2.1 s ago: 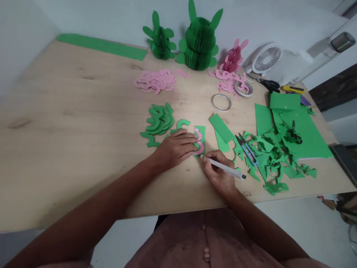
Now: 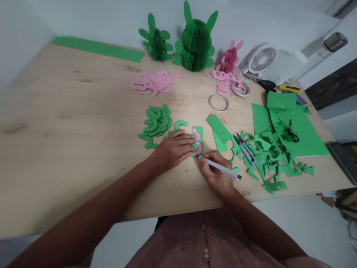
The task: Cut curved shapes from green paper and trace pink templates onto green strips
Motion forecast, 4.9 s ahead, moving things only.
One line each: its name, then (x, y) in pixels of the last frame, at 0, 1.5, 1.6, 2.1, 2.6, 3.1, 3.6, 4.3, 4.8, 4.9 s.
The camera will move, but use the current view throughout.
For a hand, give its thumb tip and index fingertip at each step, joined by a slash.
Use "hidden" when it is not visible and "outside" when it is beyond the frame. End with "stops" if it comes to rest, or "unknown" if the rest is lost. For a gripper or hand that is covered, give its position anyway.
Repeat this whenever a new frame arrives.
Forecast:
white pen: (221, 168) (226, 167) (221, 168) (216, 169) (215, 168) (217, 168) (221, 167) (216, 167) (223, 165) (227, 164)

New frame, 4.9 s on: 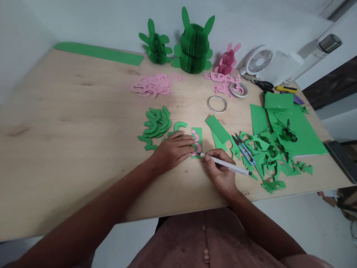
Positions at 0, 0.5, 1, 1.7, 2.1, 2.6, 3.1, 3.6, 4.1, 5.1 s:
white pen: (225, 164) (217, 174) (219, 170) (221, 165) (219, 165) (221, 165) (222, 165) (223, 165) (227, 163) (225, 159)
right hand: (205, 155)/(205, 158) (204, 161)/(196, 153) (207, 160)/(199, 152) (204, 160)/(204, 161) (203, 160)/(202, 162) (204, 159)/(204, 162) (206, 159)/(206, 161) (207, 158)/(207, 160) (210, 157)/(210, 159) (210, 153)/(208, 154)

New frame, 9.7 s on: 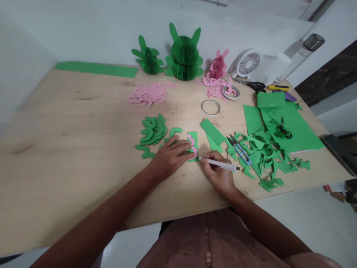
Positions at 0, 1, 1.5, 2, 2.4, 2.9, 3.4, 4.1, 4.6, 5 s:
white pen: (219, 164) (217, 165) (219, 164) (220, 163) (219, 162) (220, 161) (210, 169) (208, 168) (207, 170) (207, 171)
right hand: (203, 159)/(204, 163) (201, 161)/(202, 164) (203, 160)/(203, 163) (204, 159)/(204, 162) (204, 158)/(204, 160) (206, 156)/(204, 156) (202, 160)/(195, 152) stops

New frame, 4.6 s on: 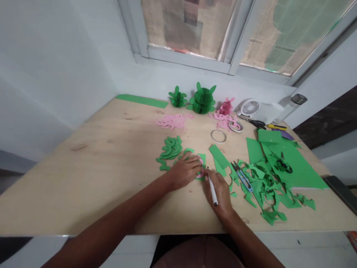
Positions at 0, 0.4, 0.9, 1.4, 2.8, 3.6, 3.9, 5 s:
white pen: (212, 188) (212, 190) (211, 192) (217, 188) (214, 159) (215, 160) (214, 161) (207, 170)
right hand: (208, 179)/(202, 171) (207, 179)/(202, 172) (206, 178)/(201, 172) (209, 176)/(203, 170) (204, 155)/(204, 156) (205, 155)/(202, 155) (205, 156)/(201, 155) (203, 163)/(199, 161)

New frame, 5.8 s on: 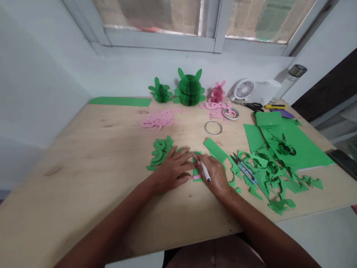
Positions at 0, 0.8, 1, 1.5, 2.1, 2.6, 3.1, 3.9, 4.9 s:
white pen: (205, 170) (206, 171) (206, 172) (207, 172) (206, 172) (210, 165) (207, 169) (206, 169) (211, 164)
left hand: (188, 176)/(197, 168) (187, 176)/(196, 166) (186, 176)/(196, 166) (185, 174)/(195, 165) (184, 175)/(196, 166) (185, 174)/(195, 165) (185, 174)/(193, 166) (193, 177)/(194, 176) (192, 174)/(193, 174)

